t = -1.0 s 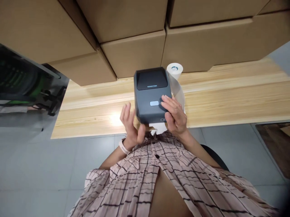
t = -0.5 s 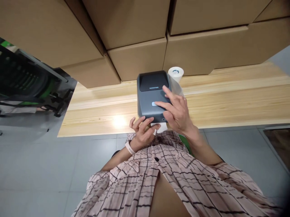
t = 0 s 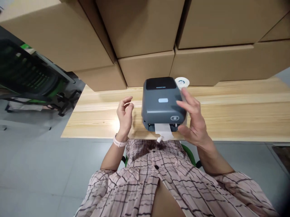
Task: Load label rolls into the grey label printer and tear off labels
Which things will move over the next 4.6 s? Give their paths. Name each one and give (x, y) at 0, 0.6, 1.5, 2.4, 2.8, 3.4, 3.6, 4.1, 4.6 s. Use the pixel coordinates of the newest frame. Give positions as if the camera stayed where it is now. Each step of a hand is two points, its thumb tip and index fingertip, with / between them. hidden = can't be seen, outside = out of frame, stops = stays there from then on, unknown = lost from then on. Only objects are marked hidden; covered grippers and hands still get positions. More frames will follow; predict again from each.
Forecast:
grey label printer: (162, 102) (159, 93) (160, 92) (159, 93) (160, 92) (158, 87) (159, 87) (158, 89) (158, 89)
small label roll with black core: hidden (159, 108) (195, 101) stops
large white label roll: (182, 84) (182, 84) (182, 84) (182, 84) (195, 72) (158, 101) stops
left hand: (132, 103)/(132, 98) (153, 105)/(145, 91) (148, 106)/(141, 90) (147, 107)/(143, 90) stops
right hand: (175, 128)/(172, 102) (165, 64)/(166, 43) (195, 102)/(185, 90) (187, 92)/(184, 77) (190, 67)/(180, 73) (152, 110)/(152, 101) (152, 109)/(149, 99) (159, 129)/(154, 123) (156, 140)/(148, 121)

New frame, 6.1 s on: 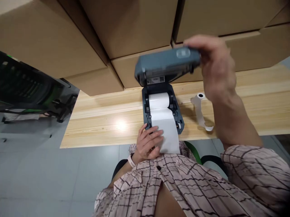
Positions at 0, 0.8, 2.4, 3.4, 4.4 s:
grey label printer: (160, 92) (162, 106) (162, 107) (159, 91) (159, 90)
left hand: (159, 147)/(164, 138) (153, 122)/(142, 104) (157, 137)/(142, 117) (149, 107)/(143, 94) (147, 108)/(143, 93)
right hand: (213, 50)/(182, 42) (178, 125)/(182, 100) unknown

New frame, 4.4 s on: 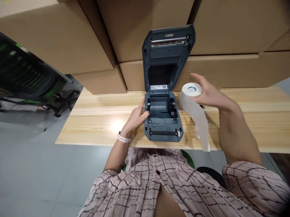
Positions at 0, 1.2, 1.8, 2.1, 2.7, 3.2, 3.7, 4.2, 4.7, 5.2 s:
grey label printer: (162, 96) (161, 96) (161, 97) (161, 97) (162, 96) (172, 111) (165, 113) (165, 115) (163, 114) (166, 108)
left hand: (148, 112)/(146, 97) (148, 112)/(147, 98) (148, 112)/(147, 98) (152, 110)/(147, 97) (149, 49)/(144, 34) (162, 124)/(167, 105) (154, 141)/(163, 131) (137, 143)/(147, 144) (140, 127)/(141, 121) (149, 114)/(143, 103)

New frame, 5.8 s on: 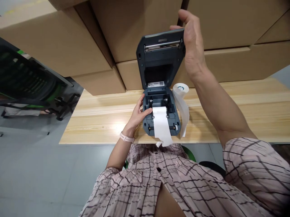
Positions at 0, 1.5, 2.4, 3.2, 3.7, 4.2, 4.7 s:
grey label printer: (159, 95) (159, 93) (157, 93) (154, 92) (154, 93) (157, 93) (158, 93)
small label roll with black core: (159, 111) (201, 111) (194, 112) stops
large white label roll: (180, 92) (180, 92) (172, 94) (158, 105) stops
left hand: (153, 109)/(146, 93) (148, 109)/(146, 94) (148, 109)/(145, 93) (147, 109)/(141, 91) (147, 109)/(143, 92) (148, 108)/(146, 93) (166, 143)/(171, 128)
right hand: (192, 16)/(178, 12) (199, 112)/(191, 105) (167, 112)/(160, 97) (155, 116)/(152, 103) (156, 124)/(150, 113) (156, 140)/(150, 124) (191, 95)/(188, 81)

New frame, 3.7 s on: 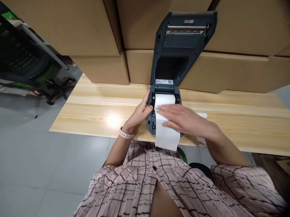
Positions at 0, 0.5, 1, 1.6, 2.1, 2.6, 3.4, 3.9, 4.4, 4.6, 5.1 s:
grey label printer: (165, 90) (168, 90) (172, 91) (177, 99) (167, 107) (167, 108) (169, 107) (167, 108) (168, 95) (169, 89) (166, 89)
left hand: (152, 106)/(150, 87) (154, 105)/(154, 88) (168, 143)/(179, 129) (164, 150)/(172, 146) (159, 123)/(145, 104) (157, 135)/(146, 117) (159, 145)/(155, 153) (160, 138)/(144, 111) (145, 94)/(147, 81) (155, 100)/(147, 85) (151, 106)/(149, 95)
right hand: (161, 123)/(155, 110) (159, 140)/(155, 123) (210, 98)/(211, 82) (237, 97)/(201, 75) (182, 126)/(189, 103) (182, 126)/(189, 103) (173, 132)/(168, 117) (189, 133)/(188, 113) unknown

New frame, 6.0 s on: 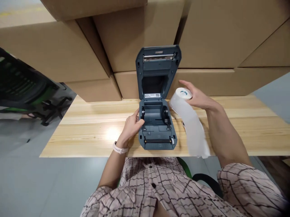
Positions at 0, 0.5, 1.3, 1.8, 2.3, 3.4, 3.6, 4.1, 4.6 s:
grey label printer: (155, 105) (156, 106) (155, 105) (154, 105) (155, 105) (157, 114) (157, 114) (156, 107) (157, 121)
small label roll with black core: (192, 124) (192, 124) (158, 121) (155, 122) (155, 123) (155, 120) (155, 120) (155, 120) hidden
large white label roll: (182, 98) (176, 103) stops
left hand: (141, 121)/(144, 110) (142, 121)/(143, 110) (142, 121)/(143, 109) (142, 120)/(143, 109) (147, 118)/(144, 108) (153, 137)/(156, 131) (156, 148)/(158, 138) (154, 154)/(158, 146) (145, 138)/(151, 126)
right hand: (177, 103)/(178, 82) (191, 112)/(186, 98) (155, 123)/(149, 120) (159, 139)/(150, 135) (152, 145)/(148, 135) (151, 157)/(148, 140) (182, 124)/(175, 119) (206, 51)/(170, 58) (170, 138)/(164, 121)

